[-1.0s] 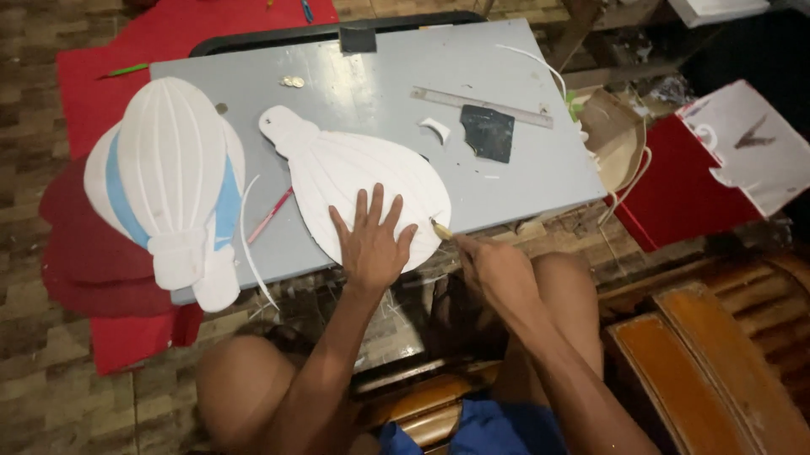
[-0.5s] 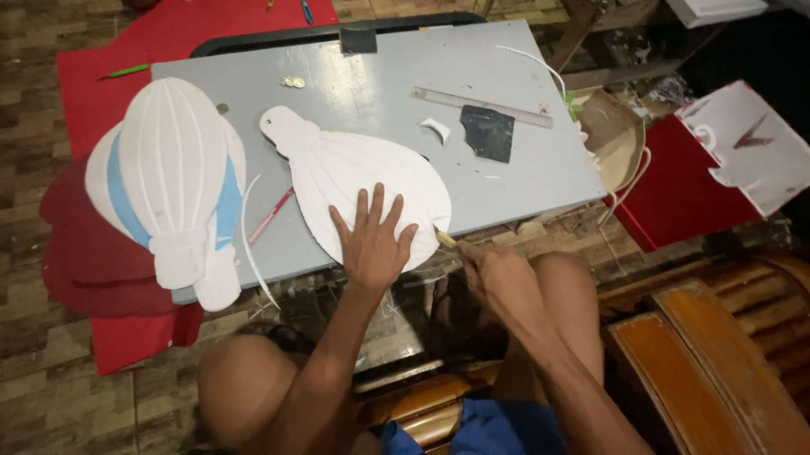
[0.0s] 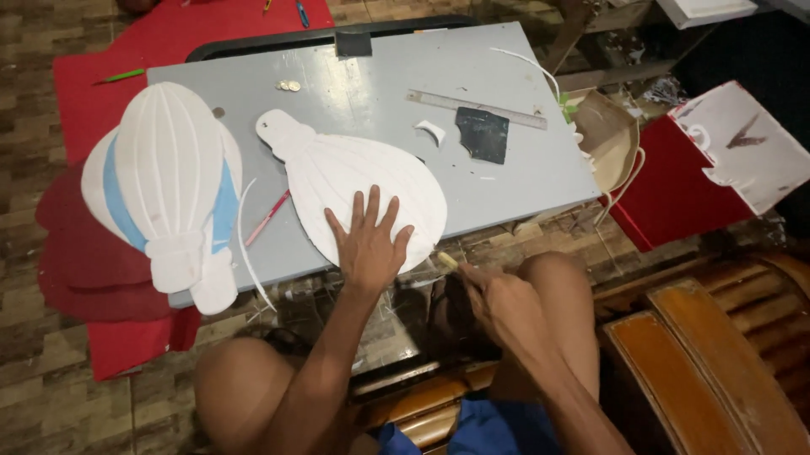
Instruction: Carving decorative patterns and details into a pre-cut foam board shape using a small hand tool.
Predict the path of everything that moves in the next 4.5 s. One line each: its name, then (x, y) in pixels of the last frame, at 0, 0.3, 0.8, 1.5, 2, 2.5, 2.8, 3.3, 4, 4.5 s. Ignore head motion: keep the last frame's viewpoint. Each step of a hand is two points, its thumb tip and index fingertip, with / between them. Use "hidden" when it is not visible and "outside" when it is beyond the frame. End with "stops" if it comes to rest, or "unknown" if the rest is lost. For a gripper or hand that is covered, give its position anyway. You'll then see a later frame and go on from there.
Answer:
white balloon-shaped foam board: (361, 196) (358, 193) (364, 199) (461, 222) (427, 232) (388, 201) (379, 197) (380, 197) (390, 172) (388, 169)
wooden-handled carving knife: (452, 264) (524, 251) (460, 221) (524, 115) (451, 76) (391, 217) (383, 215) (346, 210) (380, 199) (350, 213)
left hand: (409, 225)/(395, 201) (418, 238)/(404, 207) (364, 239)/(361, 222) (463, 198)/(418, 116) (381, 206)/(365, 197) (336, 205)/(334, 203) (326, 210)/(323, 198) (325, 208)/(319, 197) (329, 215)/(320, 204) (343, 223)/(320, 203)
right hand: (473, 293)/(463, 275) (534, 279)/(530, 262) (439, 238)/(446, 254) (526, 153)/(523, 146) (460, 111)/(462, 102) (405, 246)/(398, 238) (391, 250)/(389, 228) (350, 243)/(357, 223) (378, 237)/(383, 216) (366, 258)/(363, 228)

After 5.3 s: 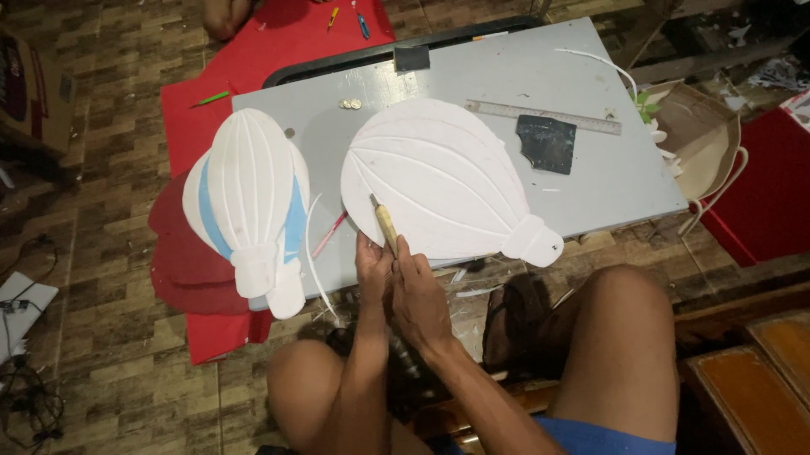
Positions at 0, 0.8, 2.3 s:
wooden-handled carving knife: (386, 226) (388, 225) (402, 233)
right hand: (396, 270)/(396, 235) (397, 269)/(397, 234) (412, 270)/(415, 241)

